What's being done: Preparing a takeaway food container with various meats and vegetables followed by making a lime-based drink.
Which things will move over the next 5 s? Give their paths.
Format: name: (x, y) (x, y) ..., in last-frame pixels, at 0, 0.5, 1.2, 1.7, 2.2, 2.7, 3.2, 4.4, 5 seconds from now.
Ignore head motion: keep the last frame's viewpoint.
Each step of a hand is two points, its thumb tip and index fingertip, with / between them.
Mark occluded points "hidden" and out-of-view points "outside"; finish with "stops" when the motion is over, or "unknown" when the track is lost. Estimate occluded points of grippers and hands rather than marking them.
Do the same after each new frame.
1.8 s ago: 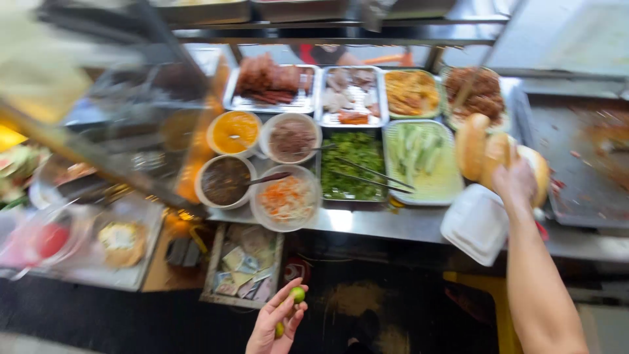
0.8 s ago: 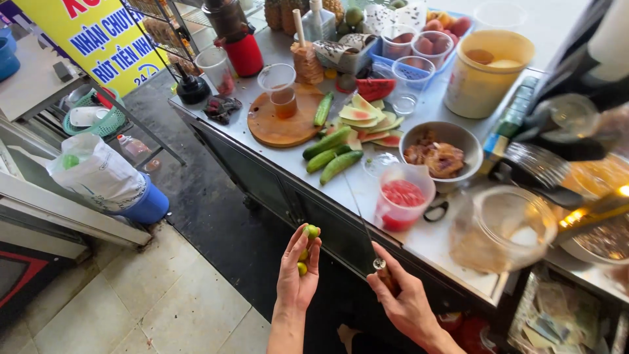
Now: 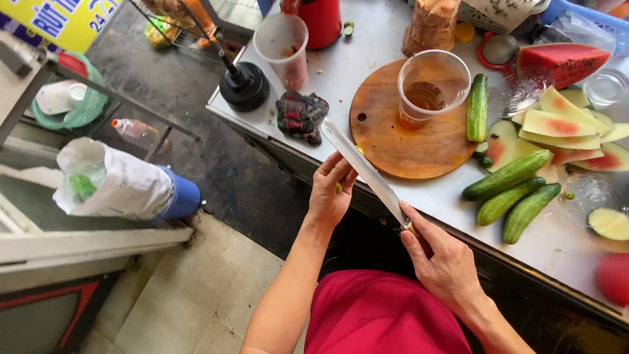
long knife with wooden handle: (378, 185) (377, 164) (377, 159) (389, 131) (460, 198) (478, 272) (423, 136) (395, 95) (414, 104)
small green lime: (358, 151) (361, 127) (358, 128) (337, 108) (348, 98) (361, 87) (378, 73) stops
small green lime: (338, 187) (339, 116) (332, 89) (329, 78) (392, 157) (446, 223) (449, 35) outside outside
left hand: (346, 161)/(347, 149) (348, 138)/(353, 127) (340, 140)/(344, 131) (336, 111)/(333, 104) unknown
right hand: (404, 235)/(406, 203) (397, 215)/(402, 186) (395, 205)/(396, 179) (394, 179)/(403, 162) (413, 248)/(442, 238) (413, 294)/(434, 292) (402, 192)/(425, 177) (394, 143)/(407, 125) (411, 148)/(419, 136)

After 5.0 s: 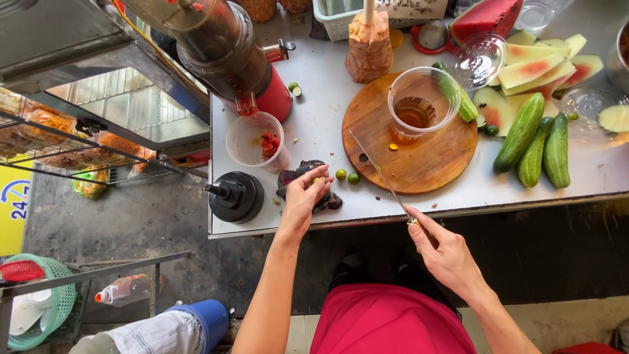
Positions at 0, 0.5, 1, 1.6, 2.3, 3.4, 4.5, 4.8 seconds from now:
long knife with wooden handle: (388, 185) (372, 186) (360, 200) (362, 198) (360, 155) (408, 162) stops
small green lime: (316, 181) (325, 174) (322, 170) (321, 167) (331, 167) (523, 138) (551, 155) (535, 137)
small red mesh strainer: (431, 36) (431, 36) (431, 36) (431, 36) (431, 36) hidden hidden (501, 35)
left hand: (324, 175)/(326, 166) (318, 181)/(320, 166) (313, 182)/(313, 168) (312, 179)/(311, 165) (326, 176)/(327, 162) (431, 70)/(430, 70) (466, 68)/(452, 74) (435, 54)/(430, 54)
right hand: (411, 229)/(409, 206) (404, 226)/(396, 199) (398, 237)/(390, 207) (401, 236)/(391, 207) (382, 191)/(382, 167) (521, 151)/(527, 131) (554, 168)/(550, 145) (541, 147)/(532, 129)

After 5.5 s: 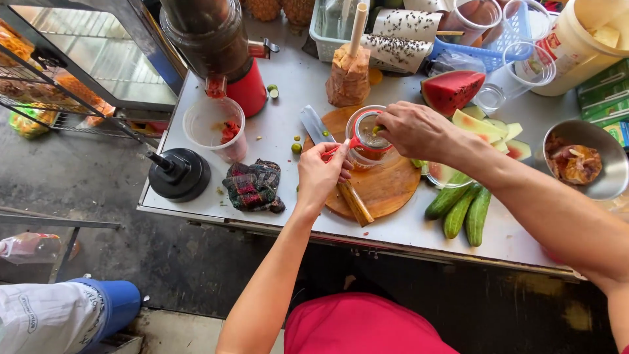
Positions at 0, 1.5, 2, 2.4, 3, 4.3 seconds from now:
small green lime: (296, 148) (296, 148) (307, 152) (346, 128) (382, 122) hidden
small red mesh strainer: (371, 131) (370, 134) (389, 123) (389, 123) (389, 123) (372, 121)
left hand: (347, 143)/(348, 150) (340, 140)/(337, 167) (302, 158)/(304, 142) (333, 127)/(342, 122) (348, 131)/(340, 135) (351, 136)/(346, 164)
right hand: (380, 137)/(384, 128) (399, 123)/(404, 141) (422, 132)/(425, 134) (364, 147)/(366, 127) (385, 133)/(388, 120) (402, 118)/(417, 142)

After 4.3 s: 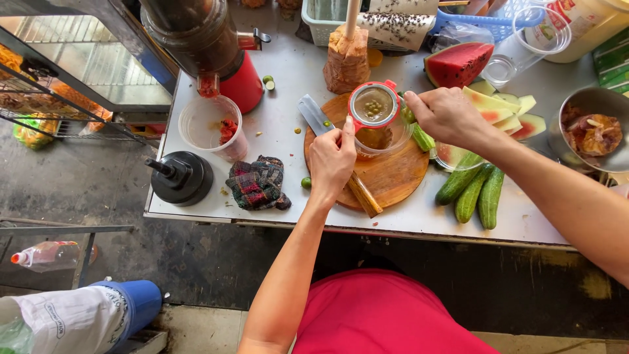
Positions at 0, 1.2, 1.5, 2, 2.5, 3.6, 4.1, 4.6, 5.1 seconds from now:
small green lime: (307, 183) (370, 119) (389, 108) (382, 102) (377, 96) hidden hidden hidden hidden
small red mesh strainer: (374, 105) (379, 112) (379, 112) (382, 110) (379, 107) (398, 112) (436, 154) (224, 114) hidden
clear plastic cup of amber tea: (378, 127) (378, 127) (378, 127) (378, 127) (378, 127) (415, 129) (473, 169) (430, 188) outside
left hand: (352, 120)/(350, 150) (356, 121)/(359, 126) (356, 119)/(346, 124) (365, 122)/(356, 149) (363, 119)/(358, 145) (369, 121)/(362, 146) (387, 158)/(373, 191) (218, 139)/(219, 145) (393, 277)/(399, 245)
right hand: (408, 96)/(425, 120) (373, 139)/(377, 110) (389, 116)/(393, 96) (381, 109)/(400, 103) (382, 98)/(405, 102) (410, 134)/(406, 111) (462, 144)/(445, 120) (469, 195)/(468, 166) (450, 340)/(466, 307)

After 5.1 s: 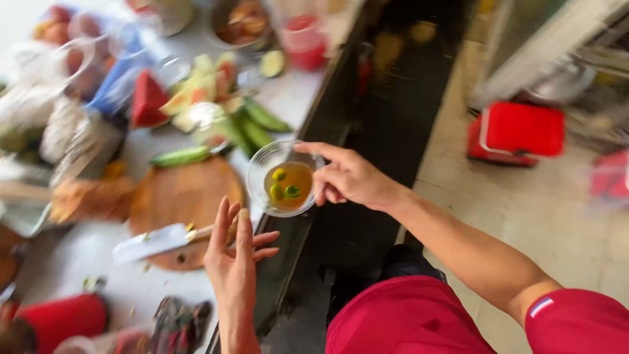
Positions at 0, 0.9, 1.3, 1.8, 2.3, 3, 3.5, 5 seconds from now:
clear plastic cup of amber tea: (286, 179) (525, 145) (495, 138) (487, 129) (488, 128) (496, 125) (497, 121) (495, 127)
red cooler lid with black latch: (524, 129) (524, 129) (555, 140) (547, 95) stops
perforated metal ladle: hidden hidden hidden (516, 147) (506, 155) (500, 159) (511, 145) (500, 161)
left hand: (240, 224)/(223, 205) (502, 158)/(489, 147) (482, 147)/(472, 140) (477, 139)/(467, 132) (478, 135)/(468, 130) (485, 133)/(476, 127) (485, 131)/(477, 124) (485, 136)/(475, 129)
right hand: (320, 176)/(299, 150) (543, 179)/(534, 187) (533, 173)/(525, 177) (527, 151)/(525, 150) (524, 164)/(522, 164) (509, 169)/(507, 173) (527, 155)/(524, 157) (512, 166)/(508, 168)

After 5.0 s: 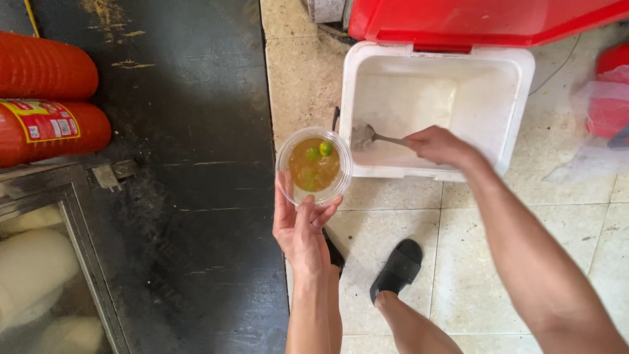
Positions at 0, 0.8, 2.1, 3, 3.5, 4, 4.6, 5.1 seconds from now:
clear plastic cup of amber tea: (313, 166) (313, 154) (302, 150) (306, 150) (304, 145) (309, 145) (314, 137) (314, 146)
perforated metal ladle: (381, 138) (346, 134) (375, 123) (391, 74) (424, 104) (382, 111) (415, 103) (427, 89)
left hand: (309, 197)/(279, 170) (309, 183)/(281, 157) (300, 180)/(270, 158) (303, 179)/(274, 155) (302, 174)/(273, 153) (306, 173)/(277, 152) (311, 168)/(281, 144) (310, 175)/(280, 149)
right hand: (408, 145)/(403, 142) (426, 182)/(410, 156) (418, 127)/(416, 128) (431, 97)/(419, 83) (448, 120)/(447, 125) (413, 113)/(410, 115) (492, 151)/(484, 135) (450, 110)/(447, 113)

